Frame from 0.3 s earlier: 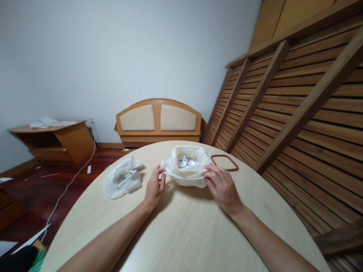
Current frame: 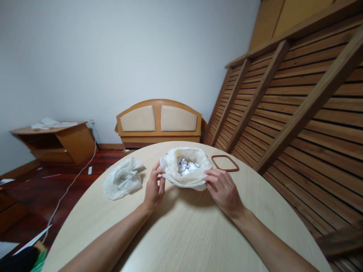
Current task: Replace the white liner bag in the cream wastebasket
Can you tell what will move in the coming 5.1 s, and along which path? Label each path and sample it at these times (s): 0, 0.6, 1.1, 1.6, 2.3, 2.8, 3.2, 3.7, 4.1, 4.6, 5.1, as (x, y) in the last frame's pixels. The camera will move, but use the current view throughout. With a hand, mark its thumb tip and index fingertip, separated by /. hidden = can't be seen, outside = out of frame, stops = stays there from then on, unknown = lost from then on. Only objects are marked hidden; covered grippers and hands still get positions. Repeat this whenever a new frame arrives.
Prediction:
white liner bag with paper scraps: (186, 168) (188, 172) (191, 172) (192, 175) (198, 174) (188, 170) (187, 169) (188, 168) (189, 169) (191, 173) (191, 174)
left hand: (163, 175)/(165, 173) (177, 185)/(182, 184) (180, 182)/(184, 182) (181, 184)/(185, 183) (185, 190)/(189, 188) (185, 187)/(189, 185) (184, 184)/(189, 181) (182, 180)/(189, 174) (179, 178)/(189, 169) (176, 175)/(185, 166) (173, 175)/(182, 169)
right hand: (206, 180)/(203, 180) (206, 183)/(203, 183) (220, 177)/(219, 173) (209, 182)/(209, 188) (226, 169)/(224, 167) (204, 195)/(201, 195) (205, 191)/(200, 192) (207, 187)/(203, 187) (205, 198)/(200, 200) (214, 197)/(209, 197) (207, 209)/(201, 212)

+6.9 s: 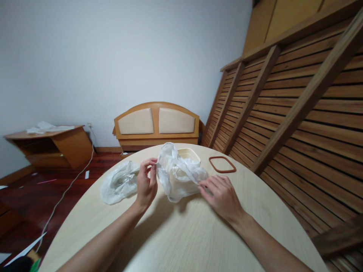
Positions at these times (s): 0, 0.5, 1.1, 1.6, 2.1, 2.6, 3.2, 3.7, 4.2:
white liner bag with paper scraps: (180, 174) (184, 176) (189, 179) (185, 173) (182, 163) (190, 171) (190, 175) (192, 181) (193, 182)
left hand: (155, 165)/(156, 165) (154, 170)/(155, 170) (145, 164)/(144, 165) (132, 151)/(131, 152) (128, 149)/(126, 150) (153, 164)/(153, 164) (178, 193)/(181, 195) (180, 199)/(183, 203) (187, 202)/(191, 206)
right hand: (200, 186)/(200, 186) (218, 172)/(218, 171) (232, 163)/(235, 162) (213, 183)/(210, 178) (236, 169)/(236, 164) (241, 163)/(231, 163) (204, 183)/(204, 176) (199, 196)/(200, 193) (209, 208)/(204, 209)

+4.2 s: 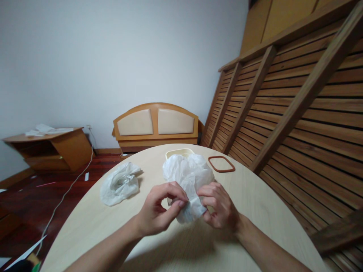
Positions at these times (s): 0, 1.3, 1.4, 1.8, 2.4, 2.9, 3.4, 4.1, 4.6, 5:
white liner bag with paper scraps: (189, 181) (208, 174) (206, 173) (202, 181) (194, 180) (195, 179) (193, 182) (194, 183) (193, 179) (193, 179)
cream wastebasket: (179, 162) (180, 174) (180, 174) (180, 168) (181, 168) (179, 167) stops
left hand: (183, 200)/(186, 203) (173, 178)/(177, 169) (173, 178)/(178, 173) (178, 185)/(185, 183) (178, 194)/(186, 192) (176, 190)/(183, 189) (172, 186)/(178, 182) (175, 190)/(181, 188) (176, 191)/(180, 189) (174, 188)/(178, 187)
right hand: (205, 206)/(200, 207) (236, 166)/(237, 171) (233, 166)/(237, 167) (208, 188)/(216, 166) (200, 190)/(198, 168) (210, 187)/(199, 171) (209, 193)/(195, 177) (194, 198)/(198, 169) (200, 190)/(193, 174) (206, 191)/(194, 175)

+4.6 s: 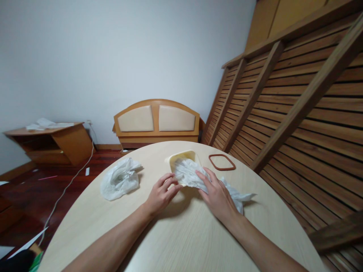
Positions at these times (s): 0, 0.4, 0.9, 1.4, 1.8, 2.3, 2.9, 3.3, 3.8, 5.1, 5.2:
white liner bag with paper scraps: (195, 177) (195, 177) (206, 169) (205, 184) (192, 193) (194, 198) (194, 197) (189, 199) (192, 202) (190, 197) (189, 197)
cream wastebasket: (180, 165) (179, 163) (181, 165) (183, 162) (181, 161) (176, 157) stops
left hand: (178, 188)/(182, 186) (176, 185)/(179, 184) (175, 183)/(179, 183) (172, 180)/(177, 180) (168, 178)/(173, 178) (165, 171)/(168, 170) (167, 169)/(167, 158) (166, 169)/(165, 152) (198, 219)/(193, 180) (185, 211)/(191, 186) (177, 211)/(190, 189)
right hand: (202, 188)/(195, 171) (208, 189)/(196, 172) (224, 176)/(221, 158) (227, 181)/(223, 168) (213, 199)/(197, 190) (218, 203)/(201, 193) (203, 189)/(199, 183) (198, 193)/(194, 188) (194, 199)/(190, 191) (227, 186)/(212, 182) (231, 185)/(215, 181)

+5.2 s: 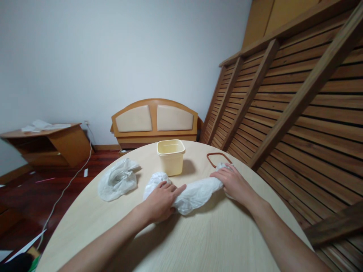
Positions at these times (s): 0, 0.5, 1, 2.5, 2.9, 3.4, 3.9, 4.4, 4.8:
white liner bag with paper scraps: (185, 196) (185, 194) (185, 195) (160, 193) (157, 192) (158, 194) (166, 197) stops
left hand: (173, 209)/(186, 187) (189, 212)/(189, 186) (188, 218)/(195, 199) (181, 206)/(190, 199) (181, 202)/(180, 205) (184, 190)/(179, 202) (175, 169)/(179, 170) (181, 185)/(184, 174) (186, 203)/(187, 192)
right hand: (226, 183)/(211, 179) (219, 197)/(210, 177) (196, 224)/(186, 188) (196, 207)/(195, 200) (204, 196)/(200, 198) (210, 192)/(197, 188) (204, 190)/(192, 176) (200, 192)/(189, 186) (195, 197)/(187, 196)

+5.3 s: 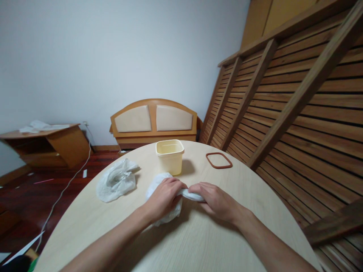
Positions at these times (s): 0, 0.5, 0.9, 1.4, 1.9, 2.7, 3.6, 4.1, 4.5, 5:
white liner bag with paper scraps: (166, 199) (167, 201) (169, 200) (170, 201) (170, 204) (170, 205) (172, 209) (172, 208) (171, 211) (171, 213)
left hand: (177, 195)/(186, 192) (179, 198)/(184, 199) (183, 197)/(194, 185) (184, 189)/(189, 180) (186, 193)/(188, 184) (186, 189)/(188, 185) (189, 187)/(187, 184) (190, 188)/(189, 188) (188, 194)/(192, 182) (188, 190)/(191, 186)
right hand: (199, 201)/(188, 194) (195, 188)/(190, 190) (197, 184)/(198, 183) (191, 193)/(189, 181) (195, 193)/(189, 184) (195, 188)/(190, 185) (197, 188)/(196, 192) (189, 191)/(188, 188) (190, 193)/(186, 192) (189, 193)/(189, 196)

